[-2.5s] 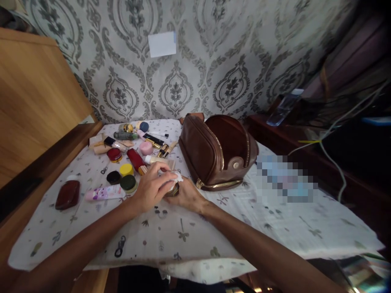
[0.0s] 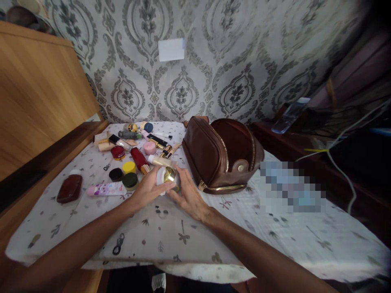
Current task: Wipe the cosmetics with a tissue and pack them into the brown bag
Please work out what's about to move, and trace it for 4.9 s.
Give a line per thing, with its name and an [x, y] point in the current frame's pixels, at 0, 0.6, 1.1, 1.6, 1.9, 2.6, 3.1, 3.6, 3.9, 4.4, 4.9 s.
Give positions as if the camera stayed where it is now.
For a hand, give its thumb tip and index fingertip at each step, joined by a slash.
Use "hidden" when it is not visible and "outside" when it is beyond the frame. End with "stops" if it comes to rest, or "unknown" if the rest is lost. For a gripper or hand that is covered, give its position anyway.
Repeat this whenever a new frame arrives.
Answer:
frosted glass jar with gold lid: [170, 177] [176, 178] [175, 179] [174, 181] [173, 182] [170, 180] [169, 179] [170, 181] [171, 182] [171, 182] [174, 192]
left hand: [174, 181]/[170, 169] [173, 181]/[165, 182] [156, 167]/[160, 178] [166, 175]/[169, 171] [170, 181]/[169, 179] [160, 175]/[156, 183] [162, 173]/[157, 182] [160, 172]/[156, 181] [159, 171]/[157, 178] [165, 175]/[160, 183] [164, 183]/[160, 189]
right hand: [168, 189]/[171, 165] [166, 190]/[175, 168] [170, 181]/[170, 169] [168, 191]/[171, 169] [169, 189]/[170, 172] [169, 183]/[176, 173] [167, 190]/[170, 171] [168, 191]/[170, 173] [168, 189]/[170, 175] [168, 189]/[170, 174] [173, 203]/[180, 185]

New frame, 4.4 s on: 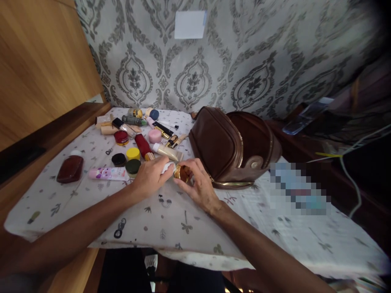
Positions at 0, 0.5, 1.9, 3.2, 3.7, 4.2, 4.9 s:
frosted glass jar with gold lid: [178, 172] [180, 183] [176, 186] [177, 185] [174, 187] [179, 187] [177, 184]
white tissue: [169, 168] [166, 175] [162, 174] [165, 178] [158, 171] [173, 184] [165, 176]
left hand: [172, 165]/[165, 172] [170, 173]/[166, 179] [167, 171]/[162, 180] [170, 175]/[165, 180] [164, 167]/[160, 175] [176, 180]/[170, 182] [170, 174]/[166, 176]
right hand: [174, 179]/[177, 164] [178, 194]/[187, 176] [180, 196]/[178, 182] [174, 198]/[181, 178] [177, 199]/[174, 179] [175, 197]/[180, 177] [175, 197]/[183, 176]

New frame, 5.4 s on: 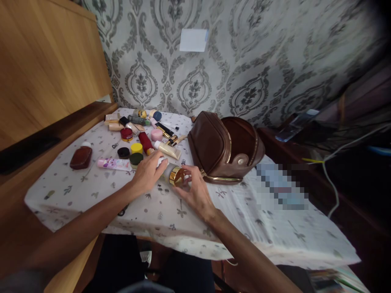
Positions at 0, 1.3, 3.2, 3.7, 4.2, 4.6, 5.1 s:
frosted glass jar with gold lid: [174, 175] [173, 180] [175, 173] [186, 176] [200, 175] [278, 96] [221, 132]
white tissue: [161, 162] [166, 168] [153, 189] [163, 197] [177, 201] [192, 169] [182, 169]
left hand: [166, 160]/[164, 164] [172, 167]/[172, 169] [176, 158]/[172, 170] [175, 155]/[176, 175] [191, 146]/[191, 172] [205, 152]/[193, 173] [190, 160]/[180, 174]
right hand: [174, 185]/[179, 167] [173, 190]/[173, 169] [176, 190]/[186, 166] [184, 189]/[198, 172] [210, 196]/[211, 170] [285, 99]/[294, 94] [224, 139]/[221, 135]

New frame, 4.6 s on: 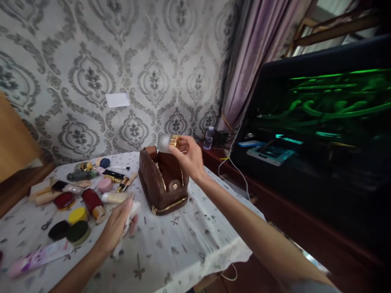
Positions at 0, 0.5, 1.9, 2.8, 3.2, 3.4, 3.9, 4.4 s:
frosted glass jar with gold lid: [167, 143] [158, 166] hidden hidden hidden hidden hidden hidden
frosted glass jar with gold lid: [84, 167] [84, 167] [84, 167] [84, 168] [84, 168] [81, 171] [104, 188] [124, 209]
white tissue: [129, 220] [129, 219] hidden hidden hidden [143, 218] [121, 220] [102, 214]
right hand: [169, 146]/[176, 139] [162, 171]/[159, 167] [116, 212]/[121, 216] [79, 166]/[84, 163] [80, 170]/[85, 164] [78, 172]/[80, 166] [95, 192]/[106, 184] [120, 223]/[127, 204]

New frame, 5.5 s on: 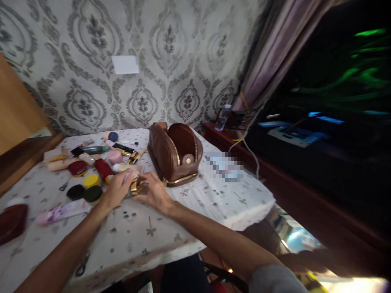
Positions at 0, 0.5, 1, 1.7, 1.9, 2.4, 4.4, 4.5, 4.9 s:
frosted glass jar with gold lid: [134, 186] [140, 183] [131, 193] [130, 193] [128, 192] [135, 180] [145, 185] stops
white tissue: [129, 175] [134, 180] [123, 196] [121, 192] [116, 209] [124, 193] [122, 215] hidden hidden
left hand: [135, 172]/[135, 181] [136, 177]/[138, 181] [137, 170]/[137, 180] [138, 173]/[132, 178] [132, 170]/[133, 175] [124, 167]/[133, 165] [140, 192]/[132, 203] unknown
right hand: [132, 199]/[135, 175] [129, 199]/[137, 184] [130, 207]/[127, 186] [130, 209]/[129, 184] [130, 209]/[130, 182] [131, 199]/[141, 175] [130, 205]/[137, 170] [130, 205]/[137, 170] [130, 202]/[137, 172]

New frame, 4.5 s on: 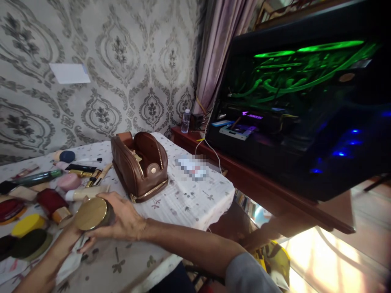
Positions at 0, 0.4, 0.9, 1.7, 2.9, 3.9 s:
frosted glass jar with gold lid: [95, 214] [95, 214] [98, 214] [89, 224] [107, 206] [102, 211]
white tissue: hidden hidden hidden [80, 213] [98, 203] [75, 225]
right hand: [82, 244]/[91, 195] [83, 240]/[92, 198] [87, 235]/[94, 204] [83, 231]/[89, 224] [95, 217]/[102, 205] [84, 235]/[95, 203]

